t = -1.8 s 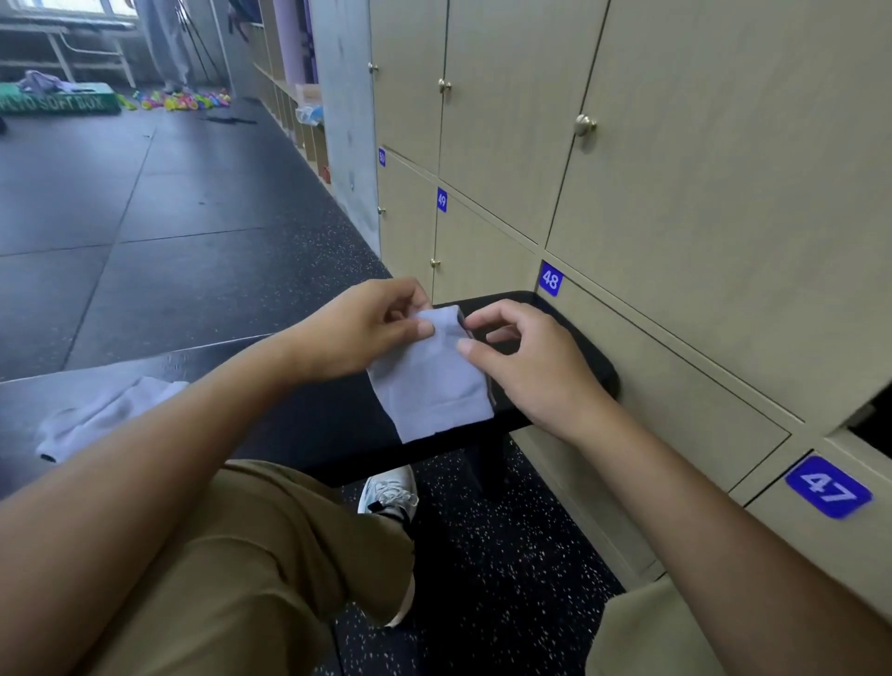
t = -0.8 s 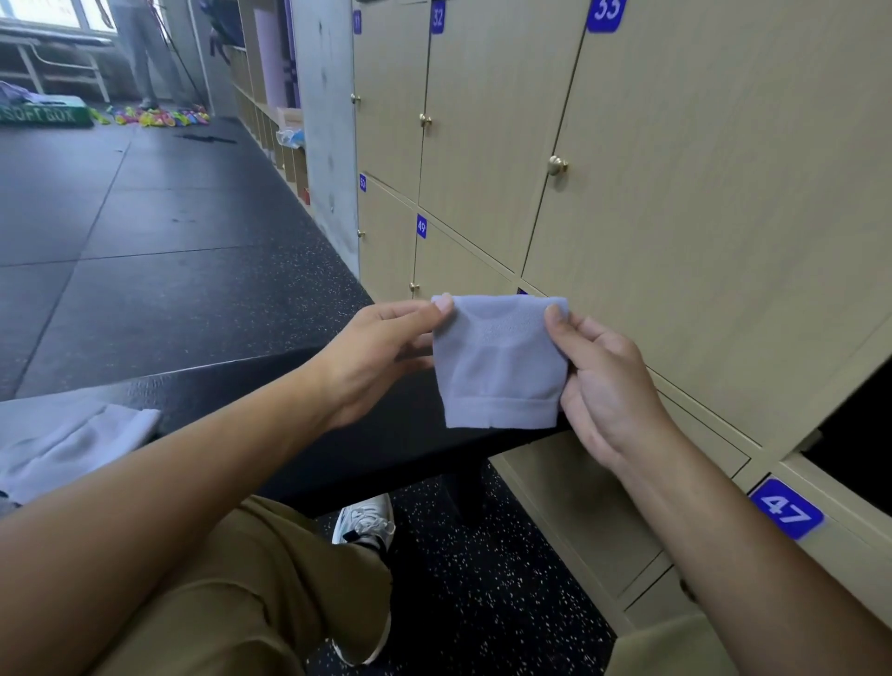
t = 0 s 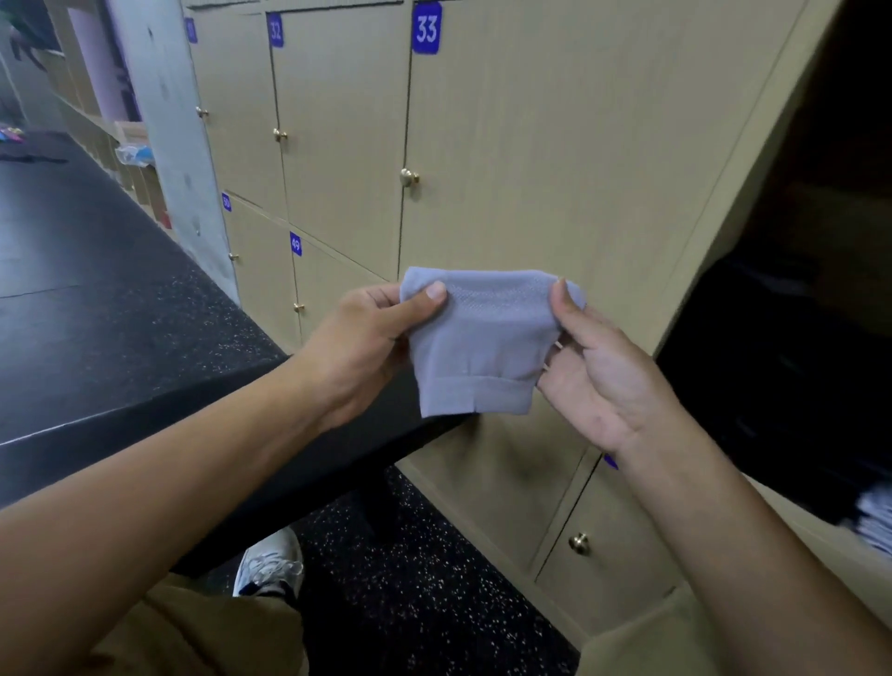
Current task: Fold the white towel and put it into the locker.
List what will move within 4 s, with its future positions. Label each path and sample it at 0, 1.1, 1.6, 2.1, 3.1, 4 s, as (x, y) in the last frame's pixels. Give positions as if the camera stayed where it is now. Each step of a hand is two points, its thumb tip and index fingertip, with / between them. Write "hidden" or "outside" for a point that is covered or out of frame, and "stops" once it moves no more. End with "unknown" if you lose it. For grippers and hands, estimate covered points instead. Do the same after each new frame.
small white towel: (481, 340) outside outside outside outside outside
left hand: (438, 293)/(463, 307) outside outside outside outside (601, 353)/(580, 350)
right hand: (555, 284)/(518, 287) outside outside outside outside (709, 342)/(701, 344)

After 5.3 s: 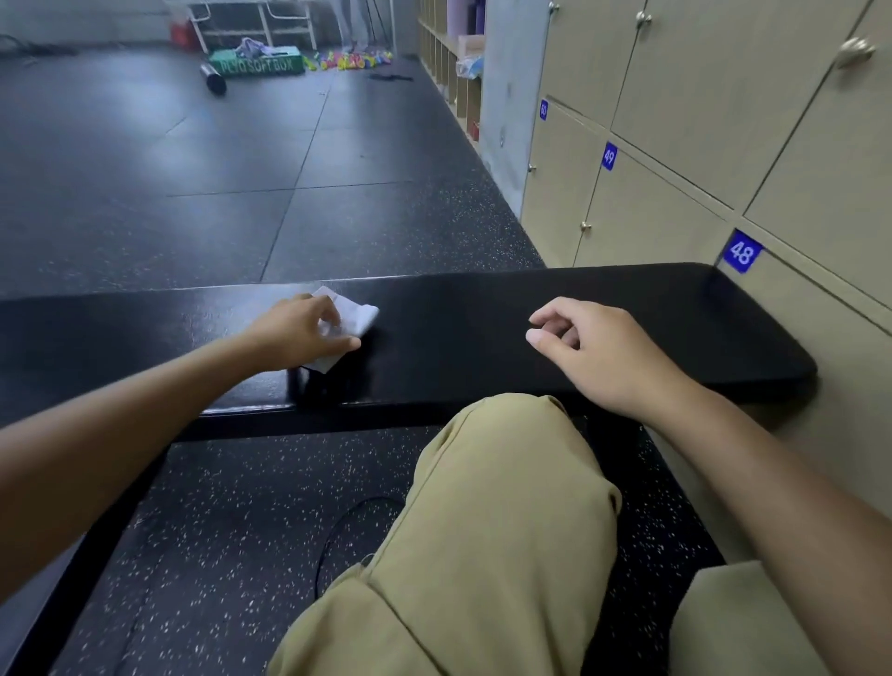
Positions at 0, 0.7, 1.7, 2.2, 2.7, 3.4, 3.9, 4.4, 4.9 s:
small white towel: (339, 325) (427, 267) (802, 298) (861, 316) (869, 328) (845, 339) (864, 332) outside outside
left hand: (357, 346)/(335, 328) (408, 240)/(420, 251) (773, 241)/(758, 234) (868, 325)/(846, 308) (859, 306)/(866, 320) (844, 299)/(818, 302) (843, 238)/(886, 305) outside outside
right hand: (532, 329)/(531, 324) (565, 296)/(557, 299) (853, 289)/(833, 286) outside/(875, 279) outside/(882, 294) (873, 298)/(891, 301) (886, 299)/outside outside outside

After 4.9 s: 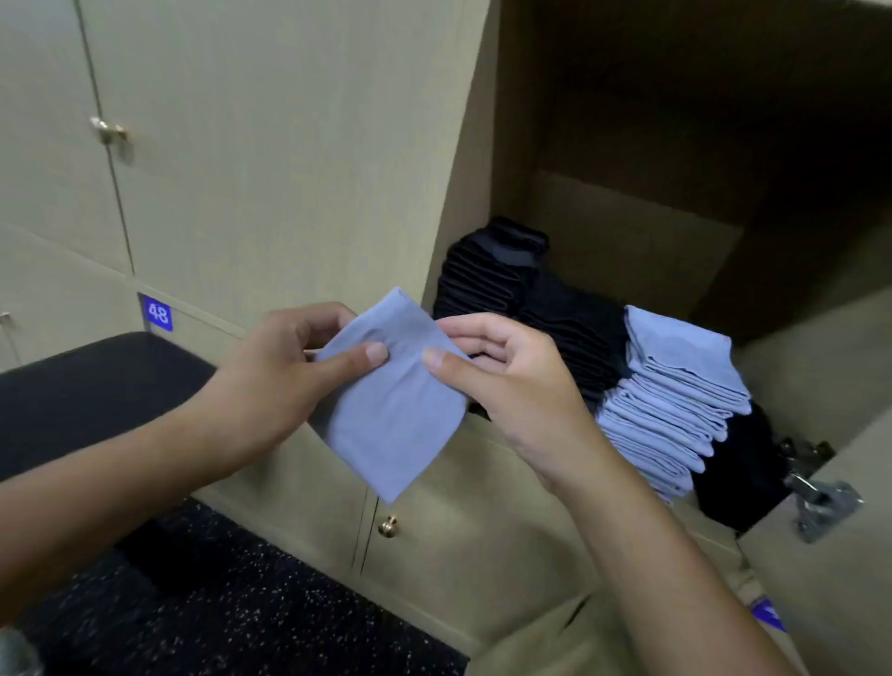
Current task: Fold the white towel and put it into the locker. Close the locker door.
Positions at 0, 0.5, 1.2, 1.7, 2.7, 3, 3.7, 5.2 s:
small white towel: (390, 396) (542, 334) (672, 306) (700, 327) (714, 340) (727, 353) (727, 353) hidden
wooden locker door: (836, 571) (836, 571) (836, 571) (836, 571) (836, 571) (836, 571) (836, 571) (689, 307)
left hand: (393, 348)/(374, 364) (526, 288)/(515, 305) (640, 295)/(648, 286) (684, 320)/(678, 306) (672, 350)/(664, 332) (629, 423)/(622, 434) outside outside
right hand: (431, 358)/(432, 332) (570, 325)/(616, 317) (724, 337)/(727, 309) (762, 347)/(757, 323) (747, 371)/(754, 358) (840, 483)/(810, 446) unknown

